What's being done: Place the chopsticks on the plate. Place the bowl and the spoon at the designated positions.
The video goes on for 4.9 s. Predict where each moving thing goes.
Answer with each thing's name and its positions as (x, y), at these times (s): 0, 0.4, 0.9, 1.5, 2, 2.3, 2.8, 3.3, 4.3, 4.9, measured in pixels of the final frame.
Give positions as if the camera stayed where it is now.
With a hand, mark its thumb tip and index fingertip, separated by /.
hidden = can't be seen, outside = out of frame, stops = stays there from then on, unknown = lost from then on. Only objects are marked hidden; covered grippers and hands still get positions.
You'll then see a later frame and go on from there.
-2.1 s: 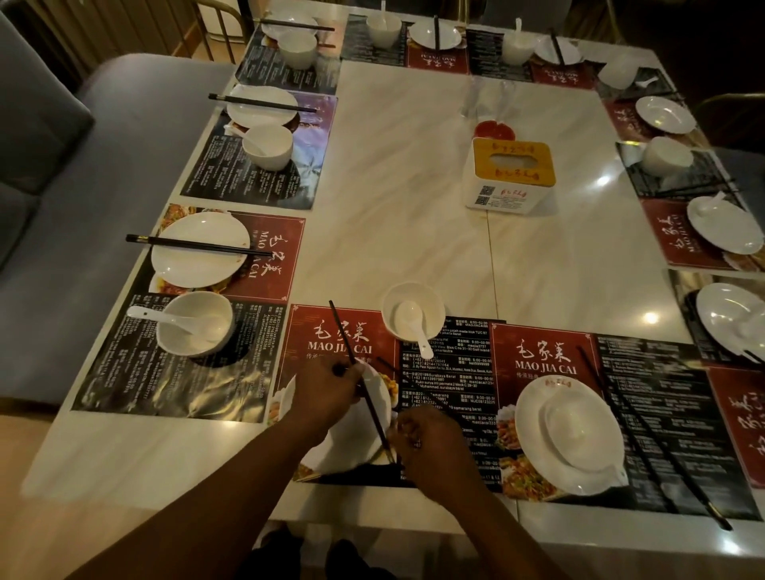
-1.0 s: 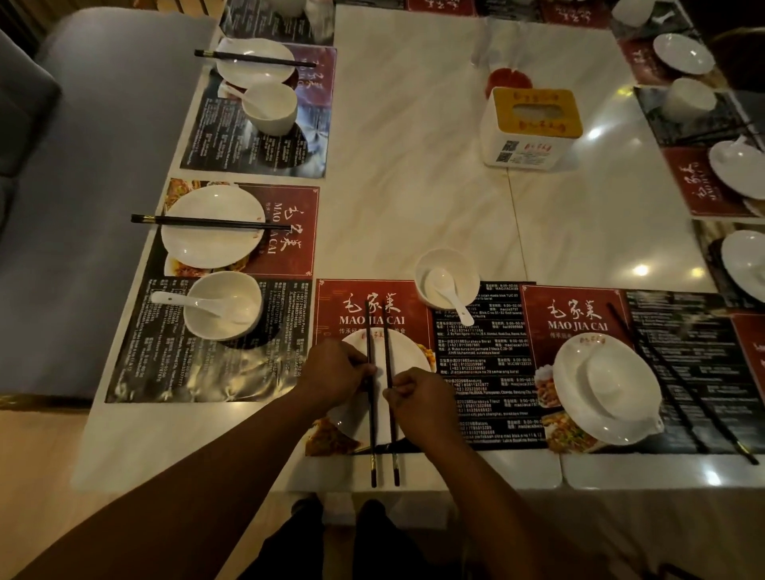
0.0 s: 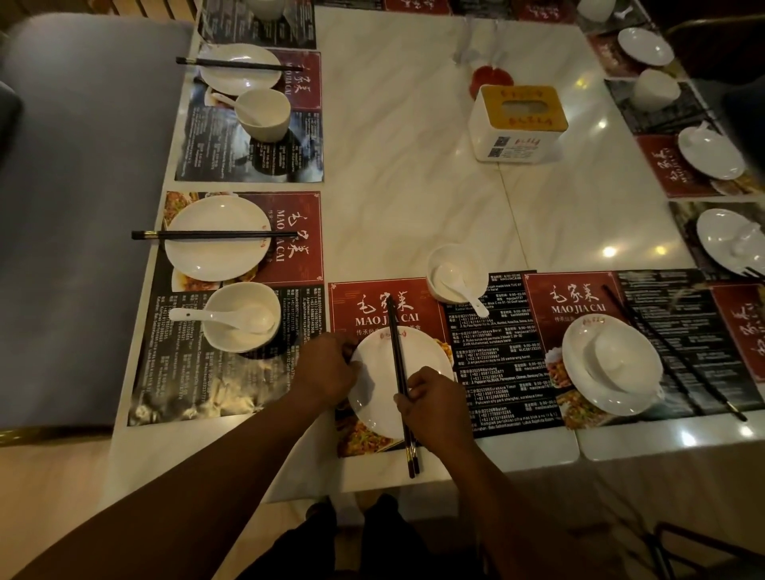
white bowl with spoon: (458, 274) (458, 274) (458, 274) (458, 274) (455, 274) (473, 292) (495, 333) stops
left hand: (359, 361)/(362, 343) (354, 361)/(359, 344) (353, 366)/(358, 351) (388, 317)/(391, 311) (434, 275)/(435, 269) (439, 302)/(457, 289) (460, 361)/(480, 329) (463, 357)/(483, 331) (390, 361)/(389, 346) (574, 330)/(582, 319)
right hand: (396, 397)/(407, 389) (396, 395)/(408, 390) (396, 395)/(407, 389) (518, 324)/(512, 329) (480, 273)/(474, 261) (499, 290)/(491, 276) (523, 331)/(513, 315) (522, 338)/(520, 329) (538, 361)/(540, 350) (703, 351)/(700, 347)

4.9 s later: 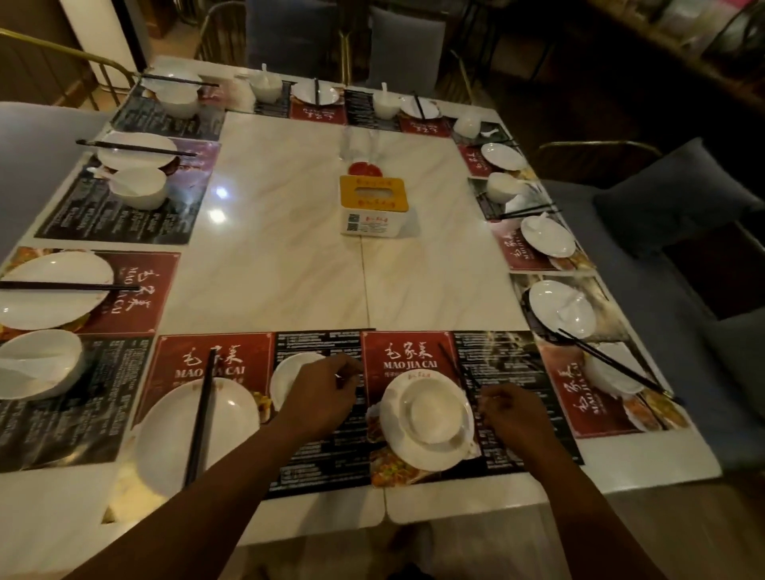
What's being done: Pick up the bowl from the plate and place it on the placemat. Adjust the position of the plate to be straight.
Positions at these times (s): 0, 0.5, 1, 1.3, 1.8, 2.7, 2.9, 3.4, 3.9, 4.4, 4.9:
small white bowl: (435, 413) (425, 413) (459, 374) (511, 354) (508, 348) (520, 344) stops
white ceramic spoon: (471, 451) (471, 451) (471, 451) (471, 451) (471, 451) (447, 404) (474, 399) (535, 397) (541, 403) stops
left hand: (354, 377)/(363, 367) (406, 402)/(400, 388) (431, 357)/(434, 360) (457, 355)/(455, 353) (433, 380)/(432, 371) (421, 405)/(416, 396) (422, 400)/(419, 391) (427, 395)/(425, 385) (384, 406)/(382, 401) (388, 421)/(380, 403) (394, 425)/(386, 405)
right hand: (483, 400)/(481, 396) (449, 397)/(444, 387) (486, 363)/(477, 355) (538, 354)/(534, 353) (533, 348)/(530, 346) (455, 426)/(453, 408) (481, 420)/(484, 414) (539, 418)/(542, 412) (482, 414)/(485, 415) (468, 424)/(471, 415) (473, 425)/(474, 418)

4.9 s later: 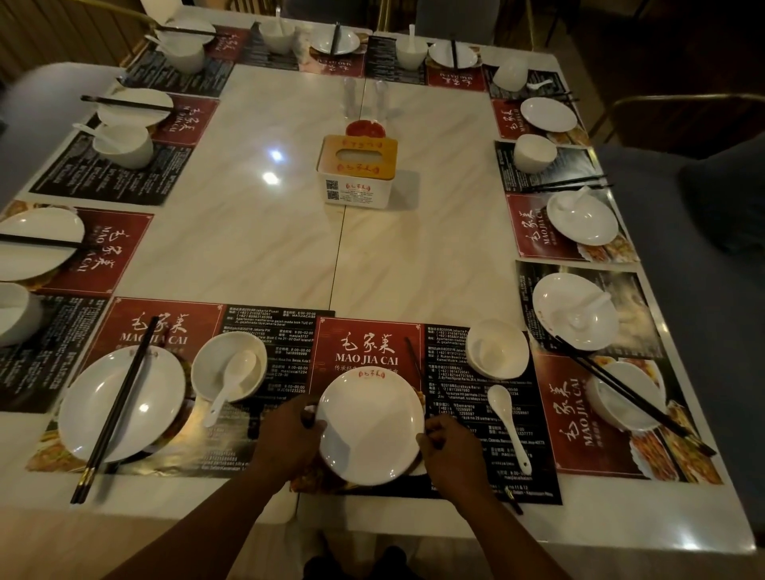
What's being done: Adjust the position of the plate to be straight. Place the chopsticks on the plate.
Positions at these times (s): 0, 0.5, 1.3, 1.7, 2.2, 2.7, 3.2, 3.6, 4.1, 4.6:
black chopstick: (427, 404) (427, 404) (427, 404) (394, 407) (364, 436) (365, 428) stops
black chopstick: (471, 437) (471, 437) (471, 437) (471, 437) (468, 434) (409, 427) (377, 426) (372, 428) stops
left hand: (324, 421)/(323, 398) (322, 418)/(321, 395) (371, 391)/(367, 374) (386, 372)/(387, 370) (367, 393)/(366, 390) (371, 389)/(368, 391) (327, 392)/(329, 382) (328, 400)/(331, 386) (324, 405)/(331, 387) (323, 406)/(333, 390)
right hand: (419, 435)/(421, 428) (418, 435)/(421, 428) (450, 439)/(448, 430) (407, 439)/(405, 432) (468, 445)/(467, 431) (412, 437)/(409, 422) (378, 434)/(379, 421) (362, 440)/(376, 428) stops

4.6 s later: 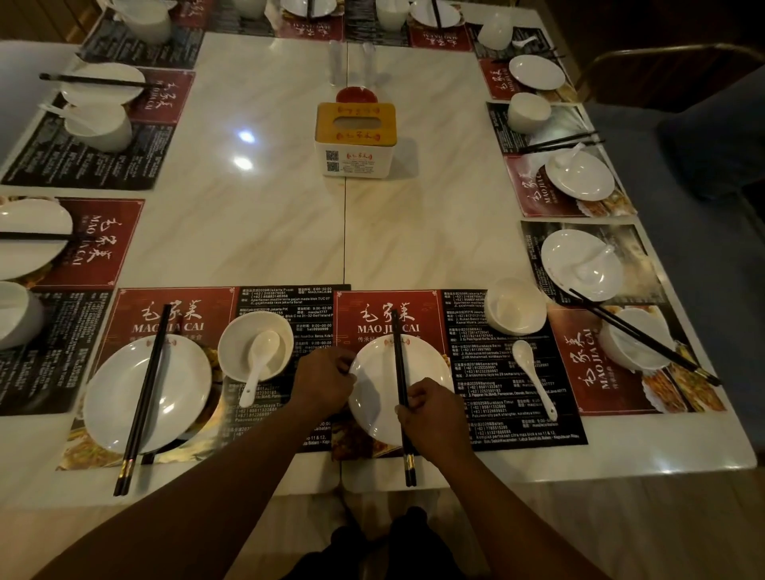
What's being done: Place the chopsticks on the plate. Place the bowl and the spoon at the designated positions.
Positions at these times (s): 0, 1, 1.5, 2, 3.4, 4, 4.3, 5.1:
small white bowl: (515, 307) (515, 307) (516, 305) (496, 333) (500, 347) stops
white ceramic spoon: (533, 377) (533, 377) (533, 377) (533, 377) (543, 338) (507, 362) (507, 362) (512, 368)
left hand: (353, 377)/(360, 361) (407, 343)/(412, 332) (492, 293)/(494, 307) (472, 328)/(487, 328) (468, 345)/(466, 332) (445, 347)/(442, 331) (453, 344)/(449, 329) (469, 357)/(470, 332)
right hand: (397, 406)/(407, 393) (534, 393)/(532, 389) (540, 309)/(534, 313) (519, 327)/(509, 319) (541, 349)/(543, 341) (507, 368)/(520, 368) (508, 370)/(523, 371) (526, 352)/(522, 343)

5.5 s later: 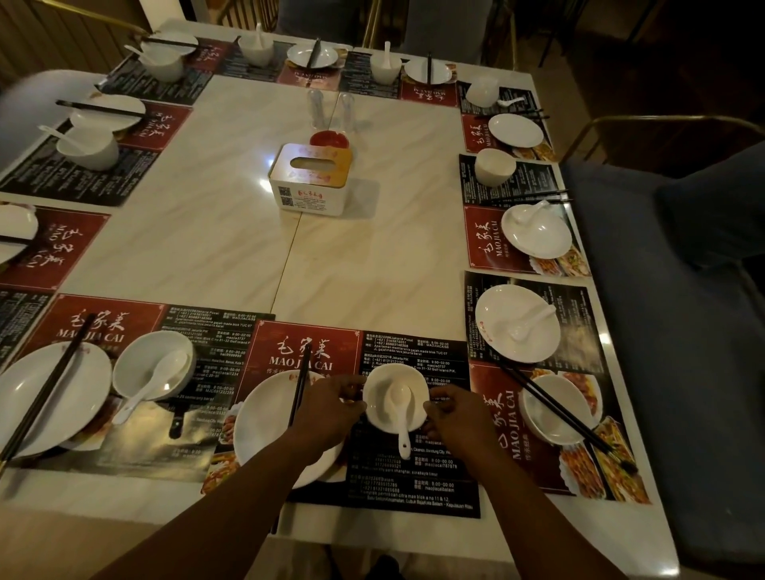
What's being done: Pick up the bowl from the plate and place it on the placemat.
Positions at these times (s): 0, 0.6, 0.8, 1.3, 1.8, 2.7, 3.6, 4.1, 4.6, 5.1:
black chopstick: (559, 414) (559, 414) (559, 414) (559, 414) (559, 414) (559, 414) (655, 422) (632, 441) (628, 509) (603, 503)
black chopstick: (564, 409) (564, 409) (564, 409) (564, 409) (564, 409) (564, 409) (654, 415) (646, 415) (633, 495) (604, 491)
left hand: (364, 405)/(369, 378) (408, 352)/(417, 343) (451, 357)/(461, 351) (502, 370)/(501, 366) (483, 381)/(479, 373) (549, 439)/(533, 437) (551, 399)/(541, 410) (547, 428)/(540, 439) (569, 498)/(585, 504) (565, 493)/(587, 510)
right hand: (427, 407)/(427, 396) (509, 407)/(510, 400) (575, 373)/(575, 369) (610, 356)/(607, 354) (579, 338)/(575, 337) (556, 357)/(551, 359) (569, 401)/(560, 398) (574, 412)/(564, 407) (586, 490)/(578, 484) (578, 481)/(573, 478)

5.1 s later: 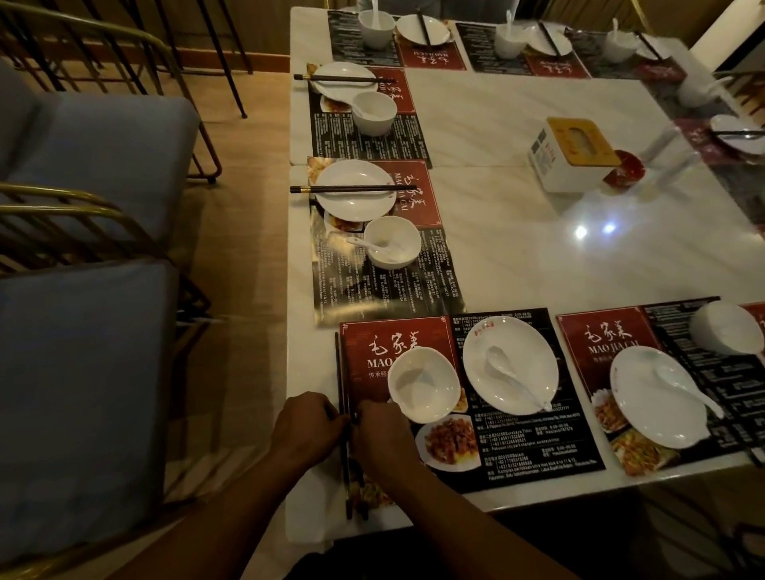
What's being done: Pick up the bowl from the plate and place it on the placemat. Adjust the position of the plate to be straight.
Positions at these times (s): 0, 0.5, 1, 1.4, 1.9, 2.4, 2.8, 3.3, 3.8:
black chopstick: (343, 425) (348, 406) stops
black chopstick: (354, 428) (365, 406) stops
small white bowl: (423, 384) (423, 384) (425, 384) (423, 386) (423, 385) (423, 385) (427, 372) (455, 303) (455, 302)
white ceramic spoon: (514, 377) (512, 373) (509, 369) (520, 355) (550, 330) stops
left hand: (347, 413)/(336, 434) (377, 378)/(368, 380) (403, 371)/(390, 353) (407, 380)/(381, 368) (416, 391)/(388, 373) (407, 383)/(385, 369) (407, 371)/(391, 353) (443, 334)/(440, 328) (468, 359)/(462, 354)
right hand: (360, 421)/(362, 423) (489, 367)/(484, 366) (515, 387)/(519, 373) (530, 374)/(531, 360) (558, 348)/(564, 345) (521, 338)/(514, 334) (450, 362)/(443, 354) (483, 298)/(477, 302) (530, 308)/(529, 309)

